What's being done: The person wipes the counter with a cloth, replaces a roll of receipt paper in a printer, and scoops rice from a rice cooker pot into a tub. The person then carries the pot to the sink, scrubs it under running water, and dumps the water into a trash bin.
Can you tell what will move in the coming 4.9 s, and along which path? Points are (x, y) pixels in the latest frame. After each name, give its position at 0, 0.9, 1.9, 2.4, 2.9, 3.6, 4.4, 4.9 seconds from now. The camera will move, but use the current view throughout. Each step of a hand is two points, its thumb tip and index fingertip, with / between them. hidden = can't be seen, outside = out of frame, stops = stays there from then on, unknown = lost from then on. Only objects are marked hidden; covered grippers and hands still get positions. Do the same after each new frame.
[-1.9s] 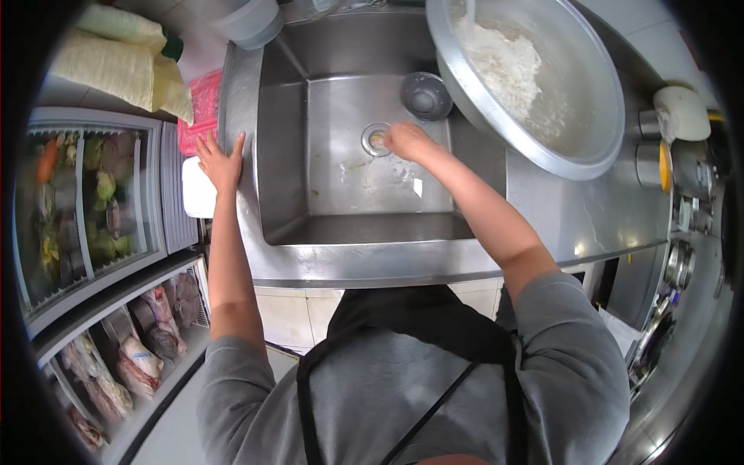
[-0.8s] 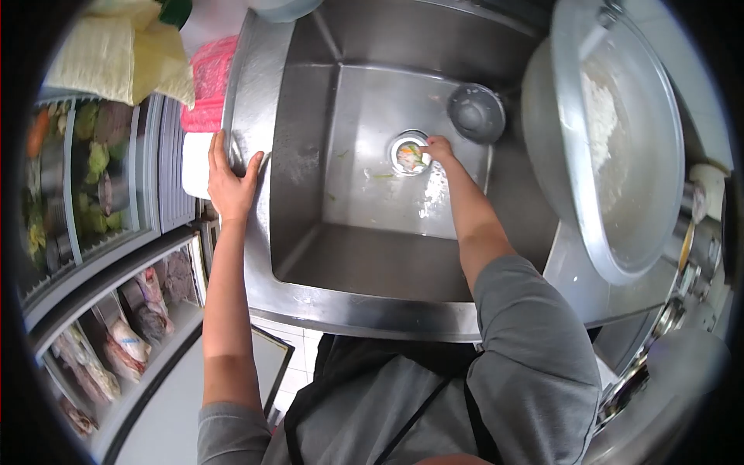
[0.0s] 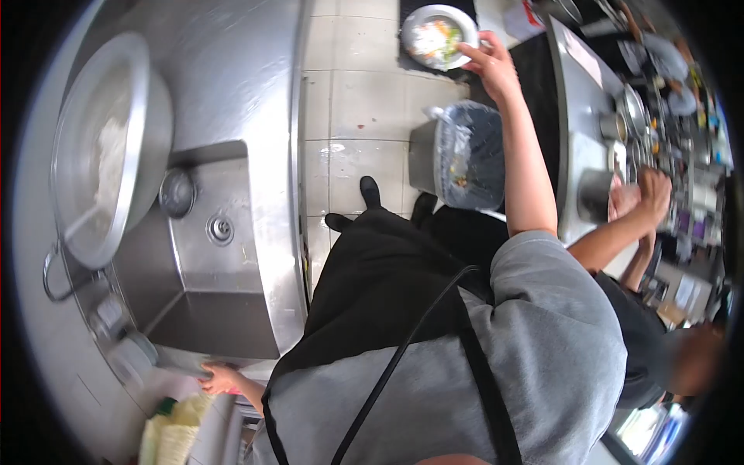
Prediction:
round metal sink strainer: (438, 37) (471, 171) outside (98, 92) (157, 147) (137, 141) (165, 155) (125, 136)
large metal rice cooker pot: (110, 149) (110, 149) (103, 152) (126, 134) (160, 106) (159, 103) (161, 98) (164, 96)
left hand: (199, 363)/(197, 380) (155, 302)/(151, 311) (93, 263)/(107, 264) (115, 237)/(116, 254) (128, 219)/(128, 234) (123, 217)/(121, 225) (130, 212)/(130, 225) (137, 203)/(138, 221)
right hand: (459, 46)/(465, 42) (470, 183)/(470, 177) outside (101, 94)/(97, 99) (184, 158)/(174, 164) (156, 160)/(150, 156) (185, 172)/(178, 176) (130, 148)/(130, 140)

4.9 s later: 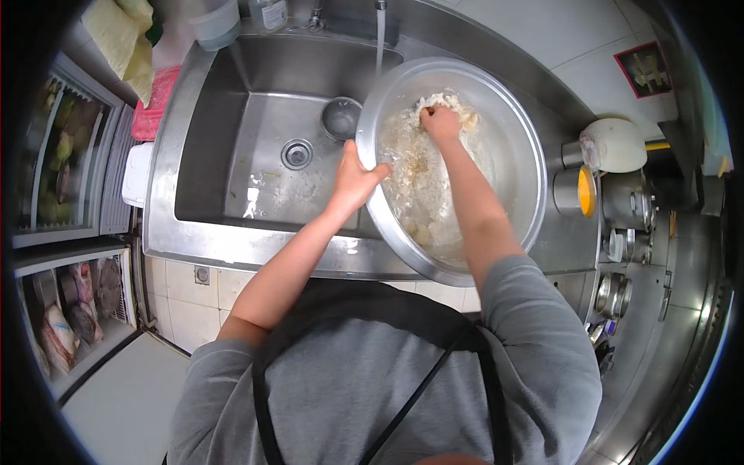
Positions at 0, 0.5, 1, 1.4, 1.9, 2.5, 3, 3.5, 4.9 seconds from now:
round metal sink strainer: (434, 116) (436, 175) (428, 192) (422, 188) (419, 169) hidden hidden (437, 211) (448, 152)
large metal rice cooker pot: (451, 170) (453, 173) (451, 177) (450, 180) (450, 180) (454, 187) (444, 164) (442, 155) (437, 152)
left hand: (384, 160)/(363, 143) (386, 126)/(376, 107) (378, 149)/(367, 135) (379, 150)/(367, 137) (379, 153)/(367, 141) (393, 127)/(375, 121) (391, 208)/(371, 199) (378, 127)/(355, 117) (364, 135)/(356, 120)
right hand: (421, 117)/(427, 117) (421, 178)/(427, 172) (406, 189)/(410, 182) (402, 190)/(406, 182) (405, 175)/(409, 167) (377, 194)/(366, 201) (386, 109)/(374, 112) (430, 218)/(432, 202) (440, 155)/(441, 147)

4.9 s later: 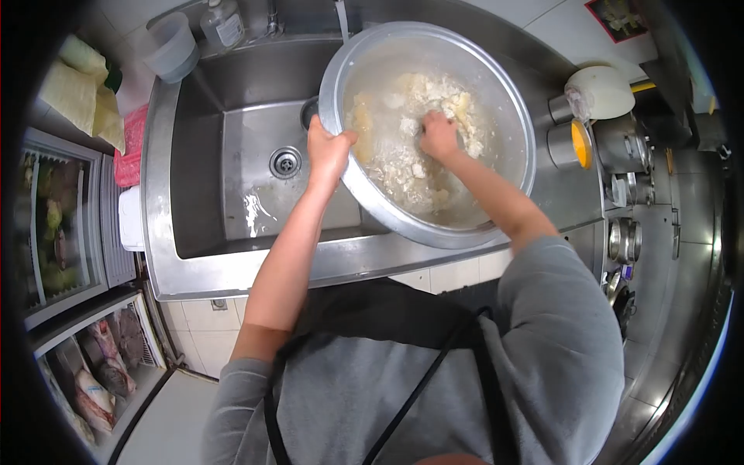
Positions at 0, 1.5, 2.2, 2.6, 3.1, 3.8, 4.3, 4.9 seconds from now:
round metal sink strainer: (437, 131) (440, 144) hidden hidden hidden (463, 108) (262, 167) (338, 216)
large metal rice cooker pot: (427, 135) (429, 133) (431, 137) (444, 165) stops
left hand: (350, 135)/(338, 121) (354, 134)/(343, 121) (358, 137)/(348, 124) (379, 160)/(364, 151) (378, 154)/(364, 154) (386, 72)/(374, 63) (255, 169)/(245, 160) (352, 36)/(359, 60)
right hand: (430, 136)/(429, 128) (432, 156)/(430, 147) (477, 206)/(472, 199) (372, 99)/(359, 100) (362, 152)/(351, 155) (467, 84)/(455, 88) (439, 111)/(451, 109) (448, 215)/(459, 198)

